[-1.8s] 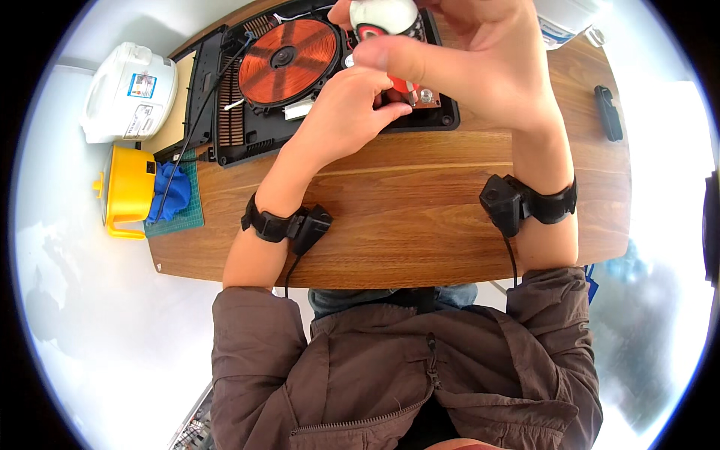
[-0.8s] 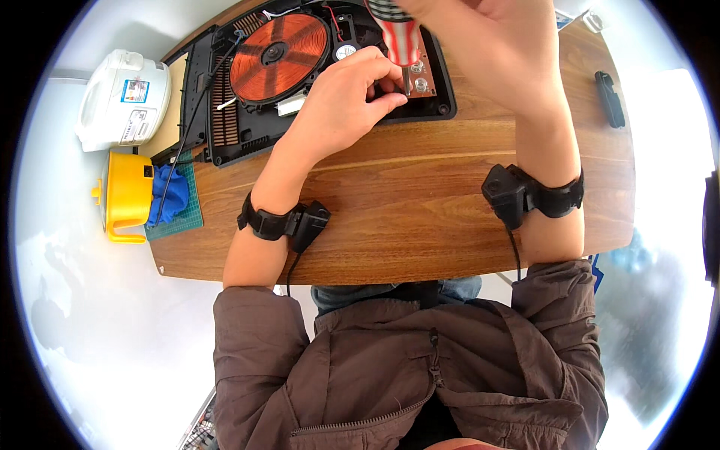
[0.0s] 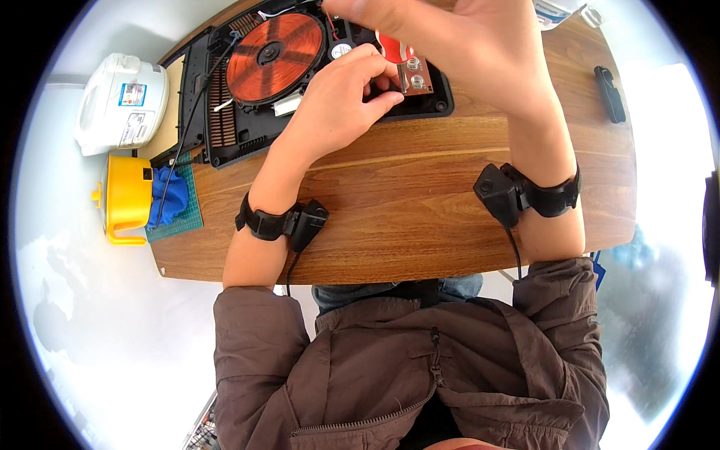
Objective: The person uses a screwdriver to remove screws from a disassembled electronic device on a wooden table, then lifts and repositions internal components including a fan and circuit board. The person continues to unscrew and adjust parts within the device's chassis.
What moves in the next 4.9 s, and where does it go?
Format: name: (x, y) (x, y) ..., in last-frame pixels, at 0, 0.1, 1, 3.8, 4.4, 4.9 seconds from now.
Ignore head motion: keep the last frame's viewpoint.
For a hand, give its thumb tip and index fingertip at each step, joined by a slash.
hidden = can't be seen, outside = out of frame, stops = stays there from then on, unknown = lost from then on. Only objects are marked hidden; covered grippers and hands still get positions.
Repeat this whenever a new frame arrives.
stars-and-stripes screwdriver: (393, 45) (393, 39) (398, 43) outside outside (318, 31)
left hand: (399, 98)/(393, 84) (398, 99)/(392, 85) (396, 99)/(390, 85) (361, 154)/(363, 144) (267, 81)/(256, 62) (339, 100)/(341, 82)

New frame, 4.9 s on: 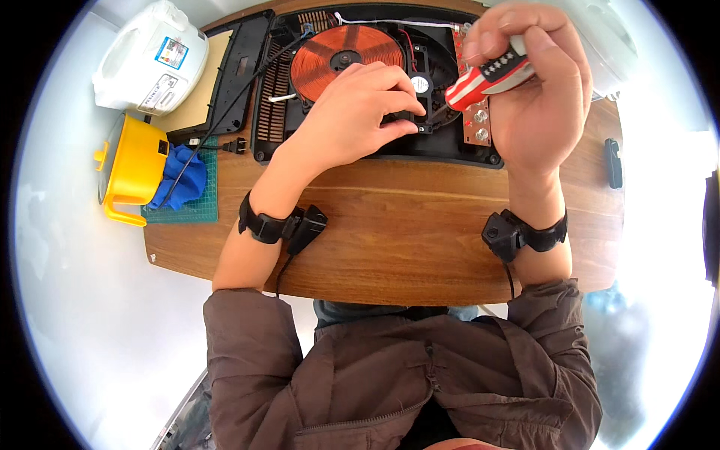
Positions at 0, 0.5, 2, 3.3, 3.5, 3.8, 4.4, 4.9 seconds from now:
stars-and-stripes screwdriver: (472, 85) (459, 99) (454, 101) (465, 111) (467, 131) (478, 135) (469, 109) (483, 88)
right hand: (549, 38)/(520, 29) (509, 50)/(483, 48) (424, 64)/(434, 7) (469, 38)/outside (467, 51)/(450, 9) (454, 73)/(455, 6) (482, 65)/outside (505, 86)/(467, 10)

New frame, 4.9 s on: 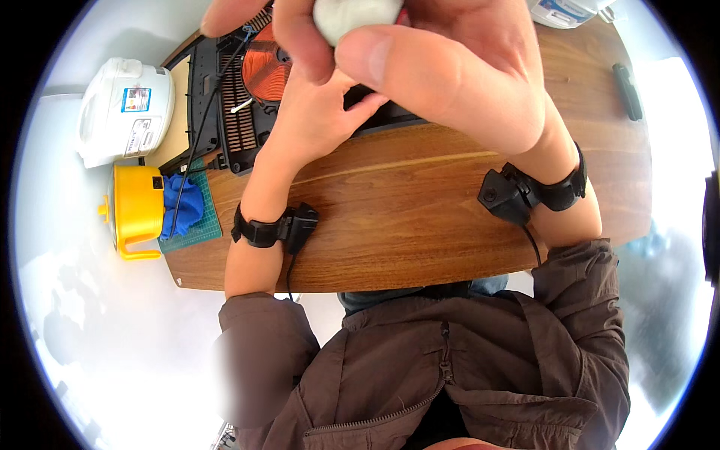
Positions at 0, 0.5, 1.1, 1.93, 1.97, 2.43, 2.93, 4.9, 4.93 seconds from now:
stars-and-stripes screwdriver: (360, 16) outside outside outside outside outside outside hidden hidden
left hand: (380, 99)/(376, 81) (384, 95)/(376, 89) (387, 93)/(378, 86) (393, 92)/(379, 88) (393, 92)/(379, 88) (395, 90)/(379, 87) (394, 85)/(382, 78) (507, 63)/(505, 46) (510, 57)/(508, 39)

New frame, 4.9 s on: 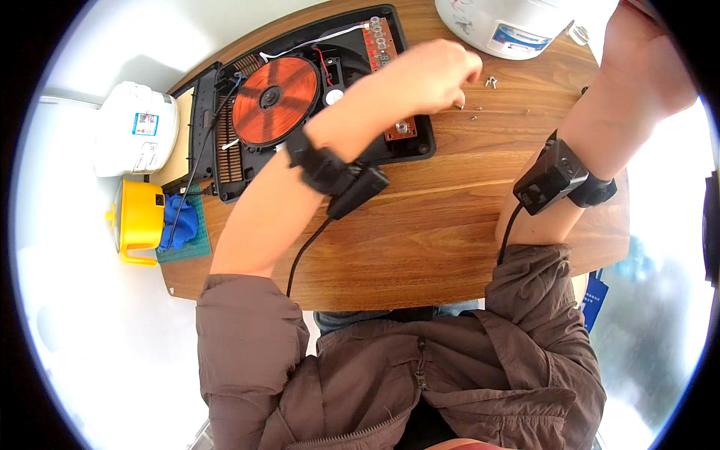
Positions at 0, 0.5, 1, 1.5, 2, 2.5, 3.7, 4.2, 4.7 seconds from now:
stars-and-stripes screwdriver: hidden outside (315, 21) (301, 31) (295, 21) (296, 19) (308, 21) (298, 24) (320, 14)
left hand: (464, 96)/(462, 78) (312, 53)/(316, 42) (329, 56)/(329, 48) (329, 55)/(327, 51) (331, 60)/(331, 56) (341, 57)/(342, 51) stops

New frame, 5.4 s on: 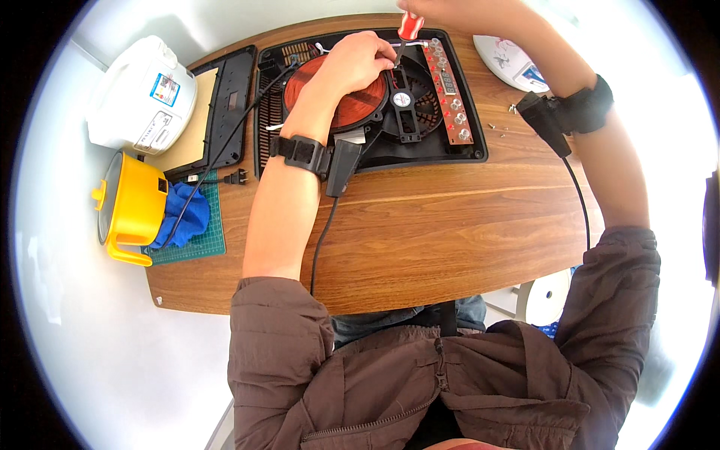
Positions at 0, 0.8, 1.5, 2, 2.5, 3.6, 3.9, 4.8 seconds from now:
stars-and-stripes screwdriver: (411, 25) (411, 25) (477, 11) (508, 33) hidden (568, 46) (542, 32) (514, 30)
left hand: (390, 63)/(389, 59) (394, 67)/(383, 61) (390, 66)/(379, 53) (390, 54)/(373, 49) (488, 111)/(478, 106) (397, 51)/(395, 47) (397, 138)/(392, 114) (360, 106)/(358, 93)
right hand: (412, 5)/outside (420, 4)/outside (510, 7)/outside (532, 37)/(545, 17) (587, 49)/(593, 35) (582, 46)/(587, 31) (569, 42)/(574, 24) (547, 38)/(553, 19)

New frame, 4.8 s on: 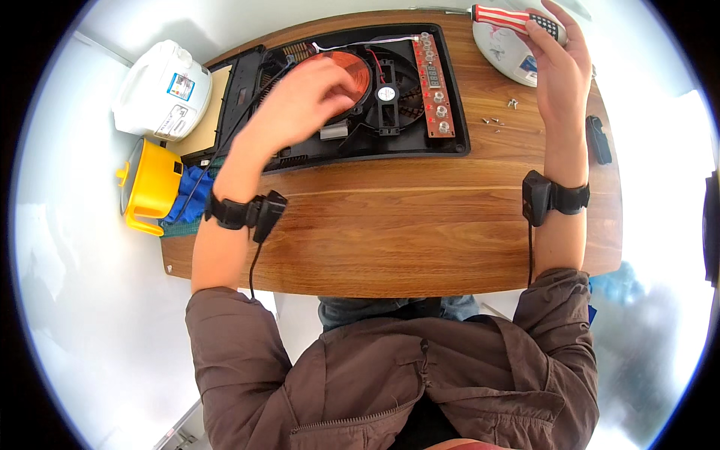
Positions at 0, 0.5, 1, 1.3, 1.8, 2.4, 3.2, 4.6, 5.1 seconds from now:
stars-and-stripes screwdriver: (501, 17) (324, 28) (276, 43) (252, 54) (253, 50) (267, 45) (251, 53) (285, 24) (272, 45)
left hand: (345, 101)/(343, 89) (278, 82)/(281, 78) (285, 79)/(288, 75) (285, 79)/(288, 73) (286, 78)/(289, 73) (292, 77)/(294, 69) (293, 75)/(295, 68) (291, 72)/(288, 69) (287, 73)/(289, 68)
right hand: (535, 22)/(545, 2) (343, 6)/outside (283, 22)/(272, 3) (232, 34)/(236, 16) (225, 36)/(238, 19) (248, 23)/(253, 4) (239, 32)/(234, 16) outside (278, 25)/(258, 1)

